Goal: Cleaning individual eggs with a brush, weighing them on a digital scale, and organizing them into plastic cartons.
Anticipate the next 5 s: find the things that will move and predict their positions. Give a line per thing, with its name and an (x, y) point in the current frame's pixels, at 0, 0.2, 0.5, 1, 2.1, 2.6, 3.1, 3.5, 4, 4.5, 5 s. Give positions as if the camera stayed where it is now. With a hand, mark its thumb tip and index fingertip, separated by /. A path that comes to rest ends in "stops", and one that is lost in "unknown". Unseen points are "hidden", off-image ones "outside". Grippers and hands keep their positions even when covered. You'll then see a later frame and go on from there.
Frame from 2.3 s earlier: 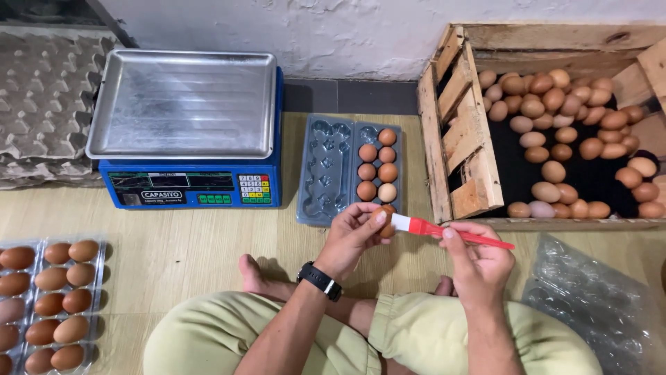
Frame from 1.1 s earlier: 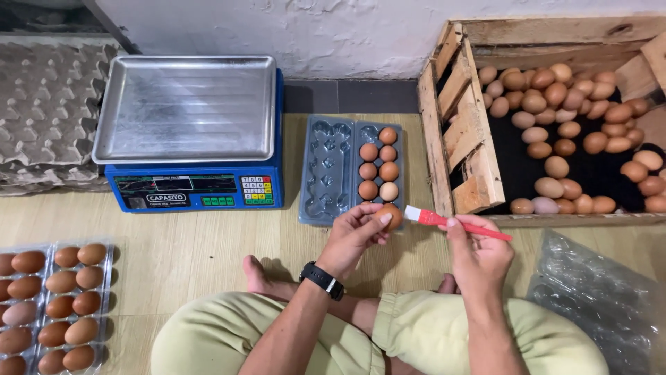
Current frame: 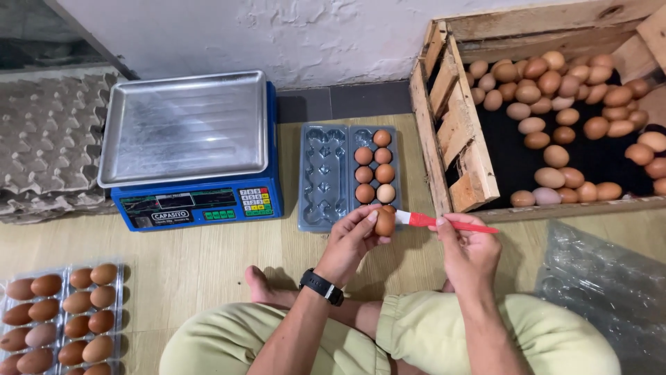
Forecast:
brown egg: (384, 222) (376, 217) (377, 214) (366, 133) (362, 138) stops
red brush with white bristles: (443, 223) (440, 222) (435, 223) (436, 215) (440, 202) (411, 214) stops
left hand: (374, 212)/(380, 203) (368, 211)/(371, 204) (378, 212)/(372, 200) (362, 130)/(362, 122) (311, 209)/(297, 200) (310, 205)/(301, 204) (311, 210)/(308, 213) (309, 209)/(307, 211) (308, 215)/(308, 207) (311, 219)/(310, 206) (312, 220)/(309, 204)
right hand: (437, 221)/(443, 216) (432, 218)/(435, 214) (431, 221)/(434, 216) (433, 213)/(429, 213) (431, 204)/(424, 202) (403, 221)/(405, 215) stops

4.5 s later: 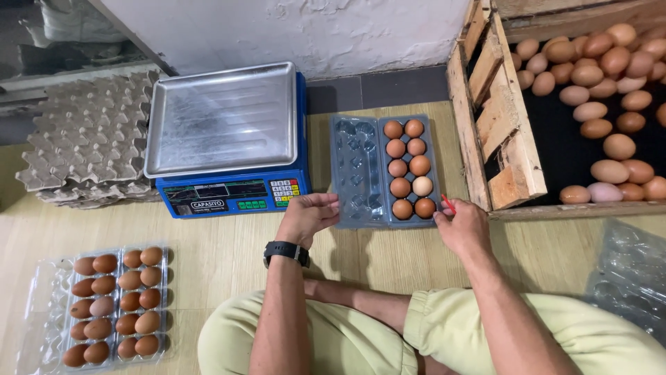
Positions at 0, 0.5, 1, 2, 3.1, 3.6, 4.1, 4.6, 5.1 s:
brown egg: (393, 129) (393, 129) (393, 129) (393, 129) (393, 129) (393, 129) (393, 129) (393, 114) (394, 118)
red brush with white bristles: (448, 205) (447, 205) (448, 205) (450, 206) (454, 188) (451, 186) (449, 184) (449, 191) (451, 197)
left hand: (339, 212)/(338, 198) (340, 213)/(337, 197) (335, 213)/(334, 198) (358, 184)/(352, 203) (354, 192)/(345, 172) (361, 183)/(342, 161) (352, 180)/(342, 156) (345, 176)/(339, 156) (341, 182)/(332, 168)
right hand: (438, 217)/(442, 208) (438, 217)/(442, 208) (439, 218)/(442, 209) (437, 218)/(444, 214) (430, 184)/(439, 179) (432, 171)/(430, 172) (432, 168)/(429, 168) (436, 167)/(434, 167) (440, 171)/(440, 174)

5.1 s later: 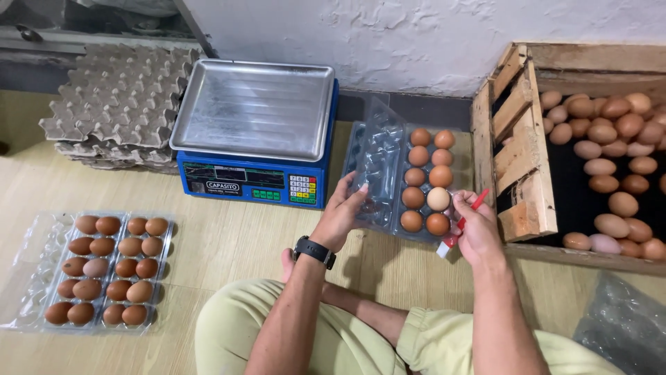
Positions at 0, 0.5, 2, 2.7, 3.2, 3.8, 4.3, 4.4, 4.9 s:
brown egg: (420, 138) (413, 142) stops
red brush with white bristles: (463, 221) (456, 219) (412, 220) (418, 218) (421, 219) (458, 201) (450, 206) (455, 206) (462, 214)
left hand: (366, 186)/(356, 172) (360, 186)/(354, 171) (382, 205)/(367, 177) (380, 225)/(365, 176) (357, 217)/(344, 177) (390, 200)/(364, 174) (383, 203)/(362, 176) stops
right hand: (457, 194)/(456, 197) (446, 195)/(444, 196) (375, 223)/(381, 215) (383, 221)/(386, 213) (398, 220)/(400, 222) (442, 205)/(450, 200) (434, 213)/(440, 205) (434, 213)/(441, 205) (442, 221)/(440, 216)

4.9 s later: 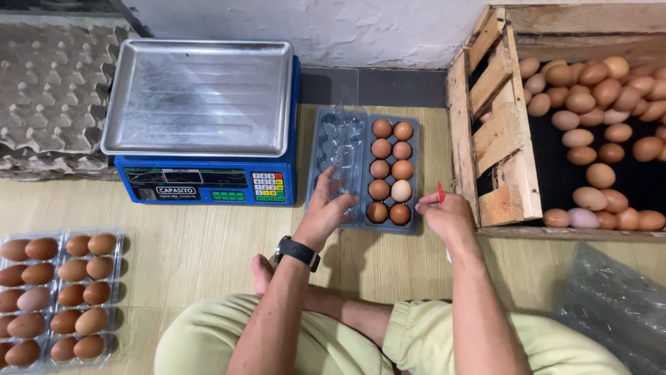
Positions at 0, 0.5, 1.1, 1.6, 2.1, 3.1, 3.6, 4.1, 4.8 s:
red brush with white bristles: (441, 199) (448, 244) (449, 251) (447, 248) (444, 240) stops
right hand: (421, 208)/(419, 203) (423, 233)/(420, 225) (421, 236)/(417, 226) (421, 231)/(419, 222) (416, 222)/(422, 214) stops

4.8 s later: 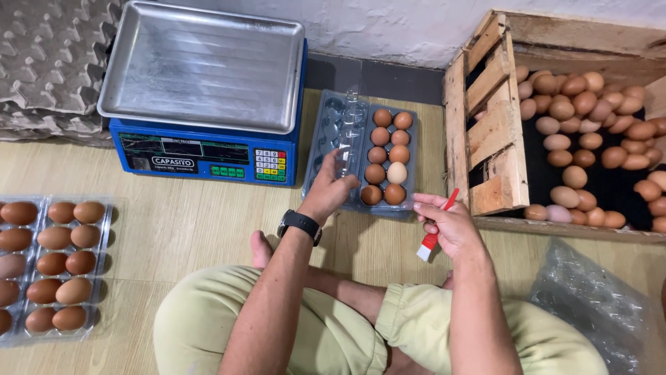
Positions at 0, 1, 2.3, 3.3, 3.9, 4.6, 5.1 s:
red brush with white bristles: (438, 224) (440, 224) (436, 222) (435, 221) (435, 221) (430, 209) (434, 201)
right hand: (415, 208)/(415, 197) (416, 211)/(414, 201) (411, 211)/(410, 199) (411, 210)/(410, 198) (409, 208)/(408, 197) (407, 192)/(407, 186) (415, 190)/(413, 183)

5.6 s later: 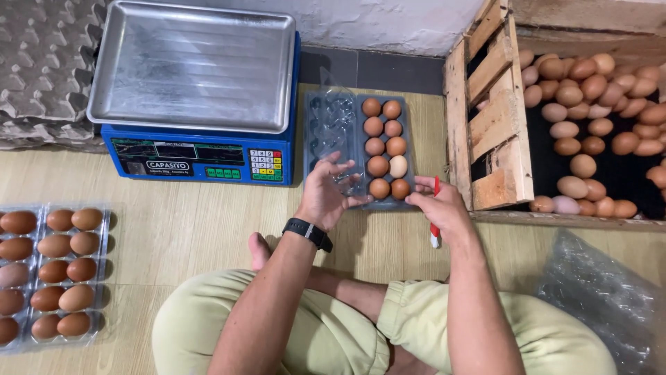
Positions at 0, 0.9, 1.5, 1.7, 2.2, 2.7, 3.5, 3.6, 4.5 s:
brown egg: (371, 107) (368, 109) (365, 109) (366, 109) (373, 108) (373, 108) (373, 108) (380, 112) (395, 115)
red brush with white bristles: (436, 209) (415, 209) (435, 217) (436, 216) (432, 190) (426, 187) (429, 188) (430, 188) (453, 191)
clear plastic egg carton: (364, 149) (363, 151) (363, 151) (362, 151) (366, 150) (365, 151) (373, 154) (374, 155) (385, 166)
left hand: (342, 168)/(340, 154) (347, 167)/(339, 145) (341, 167)/(336, 146) (341, 167)/(335, 145) (366, 164)/(337, 147) (350, 164)/(329, 133) (357, 176)/(342, 140) (356, 175)/(341, 138) (354, 187)/(348, 141)
right hand: (412, 198)/(414, 182) (401, 206)/(419, 180) (407, 201)/(423, 181) (420, 194)/(421, 177) (417, 157)/(412, 156) (408, 166)/(406, 164) (414, 161)/(410, 160) (415, 160)/(412, 159) (436, 167)/(436, 164)

